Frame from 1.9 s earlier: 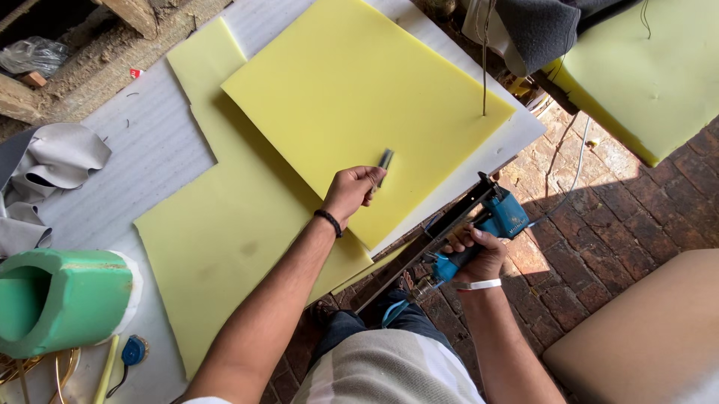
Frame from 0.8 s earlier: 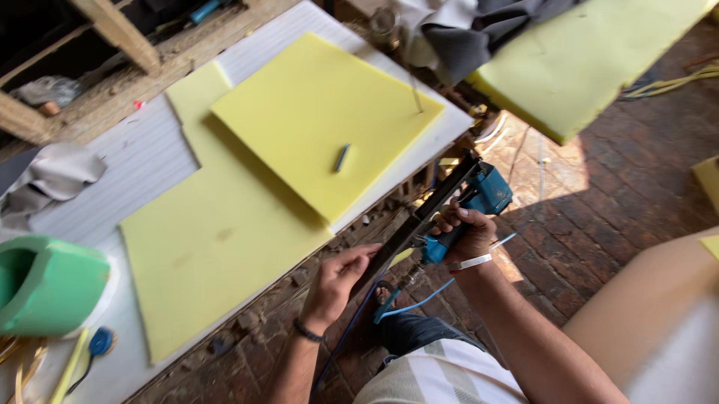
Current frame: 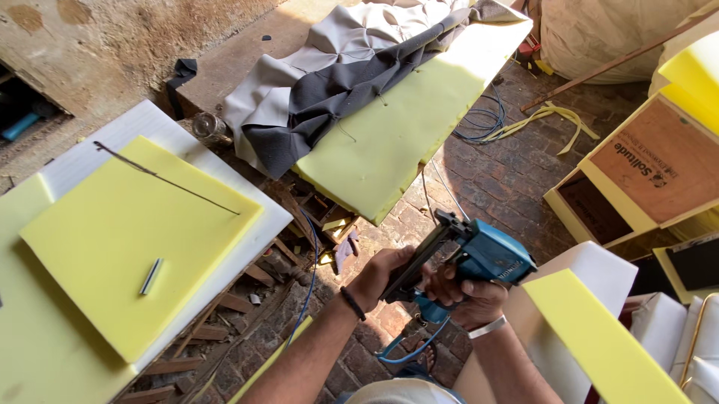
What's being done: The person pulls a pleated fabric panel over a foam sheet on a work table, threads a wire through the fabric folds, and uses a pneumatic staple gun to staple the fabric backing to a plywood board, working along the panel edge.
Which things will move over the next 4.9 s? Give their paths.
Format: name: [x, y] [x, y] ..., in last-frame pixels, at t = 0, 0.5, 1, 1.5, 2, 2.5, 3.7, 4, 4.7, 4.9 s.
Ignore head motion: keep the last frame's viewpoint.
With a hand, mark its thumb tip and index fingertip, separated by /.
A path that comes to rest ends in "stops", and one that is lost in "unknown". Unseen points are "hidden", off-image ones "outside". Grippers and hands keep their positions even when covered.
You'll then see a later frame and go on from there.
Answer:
blue pneumatic staple gun: [470, 260] [528, 150] [511, 100] [476, 86] [425, 95] hidden hidden hidden hidden hidden
grey pleated fabric panel: [337, 79] [337, 79] [337, 79] [337, 79] [337, 79] [335, 33] [337, 65] [344, 73] [348, 71] [347, 66]
foam-covered plywood board: [404, 123] [404, 123] [397, 122] [423, 5] [399, 24] [401, 24] outside stops
left hand: [407, 245]/[424, 271] [426, 186]/[415, 169] [425, 167]/[435, 138] [411, 73]/[411, 40] [404, 95]/[405, 65] [413, 93]/[402, 89] [392, 72]/[380, 72] [355, 62]/[354, 64] [364, 63]/[362, 65] [386, 50]/[381, 60]
right hand: [470, 288]/[451, 274] [505, 166]/[508, 150] [521, 108]/[515, 89] [495, 85]/[482, 82] [423, 79]/[421, 83] [387, 28]/outside [389, 53]/[382, 55] [391, 55]/[383, 55] [395, 55]/[390, 57] [410, 53]/[391, 56]

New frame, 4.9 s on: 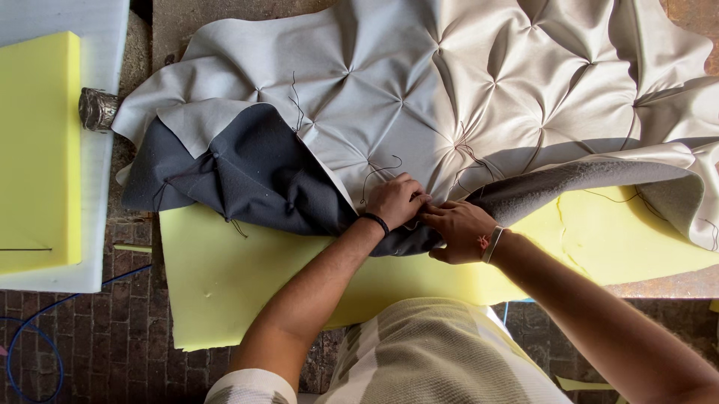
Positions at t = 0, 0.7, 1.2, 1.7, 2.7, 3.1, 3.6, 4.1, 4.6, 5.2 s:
grey pleated fabric panel: [421, 118] [419, 122] [416, 124] [421, 125] [416, 127] [418, 129] [425, 124] [423, 115] [433, 130] [438, 123]
left hand: [430, 194]/[416, 194] [427, 187]/[416, 186] [419, 187]/[409, 182] [423, 191]/[409, 190] [421, 187]/[409, 187] [415, 194]/[411, 184] [392, 184]/[395, 172] [397, 224]/[395, 199] [421, 294]/[408, 258] [406, 274]/[414, 249]
right hand: [432, 247]/[415, 217] [446, 163]/[437, 158] [433, 163]/[432, 162] [440, 157]/[437, 156] [446, 148]/[444, 146] [429, 198]/[418, 186] [427, 217]/[417, 188] [430, 206]/[414, 199] [421, 239]/[411, 199] [442, 276]/[404, 195]

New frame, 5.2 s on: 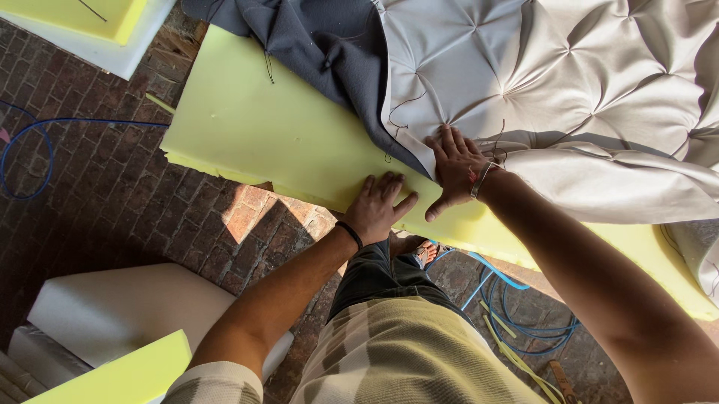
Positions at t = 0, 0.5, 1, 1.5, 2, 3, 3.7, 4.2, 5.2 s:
grey pleated fabric panel: [494, 79] [482, 15] outside outside outside outside outside outside hidden
foam-covered plywood board: [421, 196] [416, 129] [418, 79] [446, 74] [435, 78] [420, 176] [419, 164] [419, 164] [418, 34]
left hand: [397, 214]/[415, 190] [397, 173]/[426, 140] [426, 111]/[474, 52] [507, 64]/[503, 50] [442, 153]/[435, 155] [409, 242]/[410, 238] [413, 231]/[411, 234] [422, 228]/[417, 238] [456, 134]/[435, 154]
right hand: [430, 222]/[430, 134] [439, 208]/[463, 103] [480, 160]/[474, 90] [495, 145]/[503, 74] [482, 155]/[487, 68] [416, 217]/[434, 129] [467, 92]/[473, 45] [460, 98]/[487, 32] [479, 240]/[480, 233]

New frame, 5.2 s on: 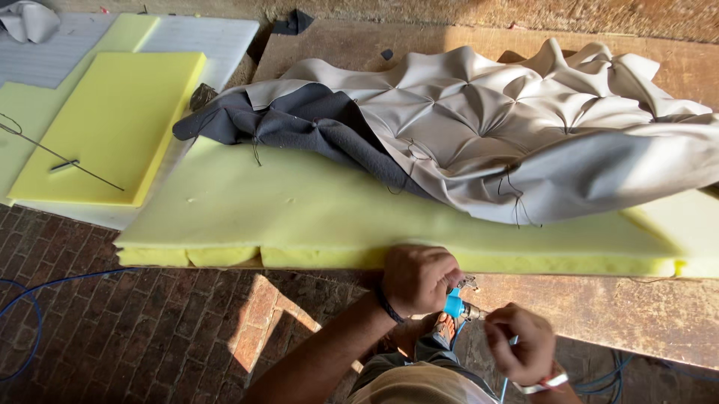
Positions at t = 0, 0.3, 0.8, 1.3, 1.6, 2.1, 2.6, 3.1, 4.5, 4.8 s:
blue pneumatic staple gun: [454, 303] [403, 288] [431, 211] [468, 140] [478, 141] [461, 151] [435, 268] hidden hidden hidden
grey pleated fabric panel: [461, 129] [461, 129] [461, 129] [461, 129] [461, 129] [461, 129] [461, 129] [461, 129] [262, 297] [294, 266]
foam-covered plywood board: [416, 219] [400, 111] [413, 88] [433, 89] [440, 91] [434, 99] [391, 178] [443, 304] [415, 341] [415, 341]
thin dark tufting wire: hidden hidden [435, 85] [480, 68] [492, 65] [469, 85] hidden hidden hidden hidden
left hand: [453, 269]/[445, 280] [457, 90]/[444, 114] outside/[437, 30] outside/[495, 5] outside/[515, 6] outside/[489, 13] [472, 170]/[453, 188] [474, 363]/[469, 363] [313, 308]/[300, 298] [347, 333]/[350, 280]
right hand: [486, 318]/[485, 312] [413, 303]/[407, 278] [421, 230]/[434, 218] [447, 154]/[461, 158] [457, 156]/[474, 157] [446, 169]/[458, 163] [423, 288]/[421, 262] [487, 403]/[483, 401] [377, 302]/[372, 279] [389, 299]/[382, 285]

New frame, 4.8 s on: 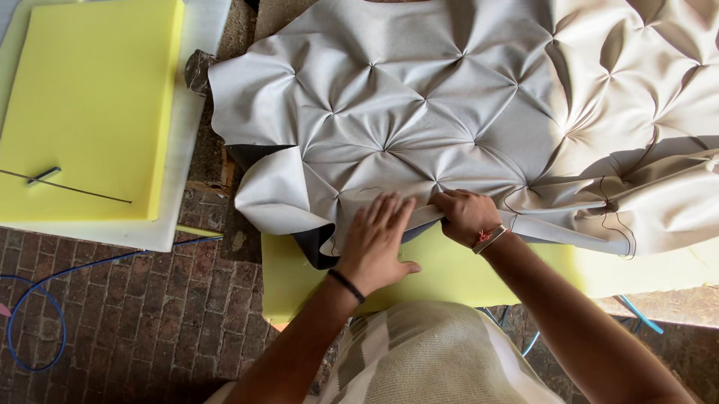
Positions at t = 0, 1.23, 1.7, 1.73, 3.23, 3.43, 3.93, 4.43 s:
grey pleated fabric panel: [472, 129] [478, 62] [492, 72] [492, 76] [509, 59] [519, 43] [508, 43] [497, 81]
left hand: [404, 262]/[401, 198] [404, 167]/[401, 166] [447, 189]/[431, 191] [448, 189]/[431, 192] [430, 187]/[421, 190] stops
right hand: [447, 216]/[436, 202] [441, 194]/[438, 191] [451, 202]/[444, 194] [456, 187]/[449, 184] [454, 153]/[453, 153] [458, 150]/[457, 149] [459, 148]/[458, 145] [465, 142]/[461, 141]

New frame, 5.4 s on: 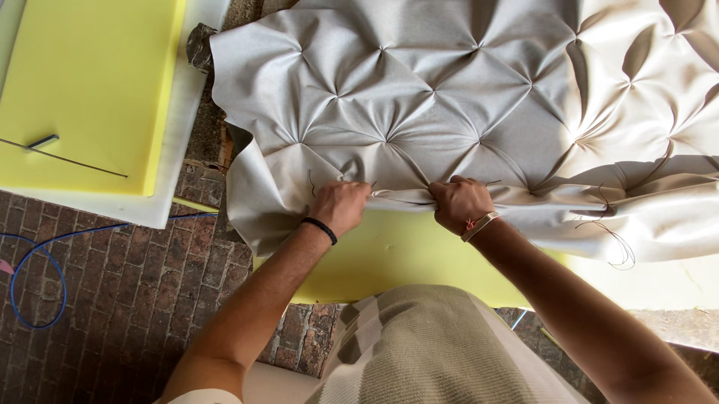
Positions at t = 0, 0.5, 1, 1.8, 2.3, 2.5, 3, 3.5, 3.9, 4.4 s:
grey pleated fabric panel: [472, 129] [468, 126] [468, 133] [479, 126] [474, 145] [475, 154] [460, 137] [473, 132] [483, 142] [487, 127]
foam-covered plywood board: [466, 258] [466, 258] [466, 258] [466, 258] [466, 258] [466, 258] [466, 258] [466, 258] [492, 263] [489, 244]
left hand: [362, 198]/[368, 190] [395, 145]/[397, 139] [401, 150]/[399, 149] [400, 155]/[397, 142] [377, 179]/[377, 170] [374, 188]/[368, 175] [396, 266]/[390, 271] [410, 258]/[415, 251] [416, 265]/[423, 259] [432, 219]/[424, 210]
right hand: [442, 200]/[435, 197] [443, 207]/[435, 202] [443, 192]/[437, 188] [440, 207]/[432, 197] [443, 231]/[431, 200] [424, 250]/[430, 203] [424, 205]/[409, 172] [423, 223]/[420, 196] [437, 266]/[435, 215] [460, 266]/[440, 183]

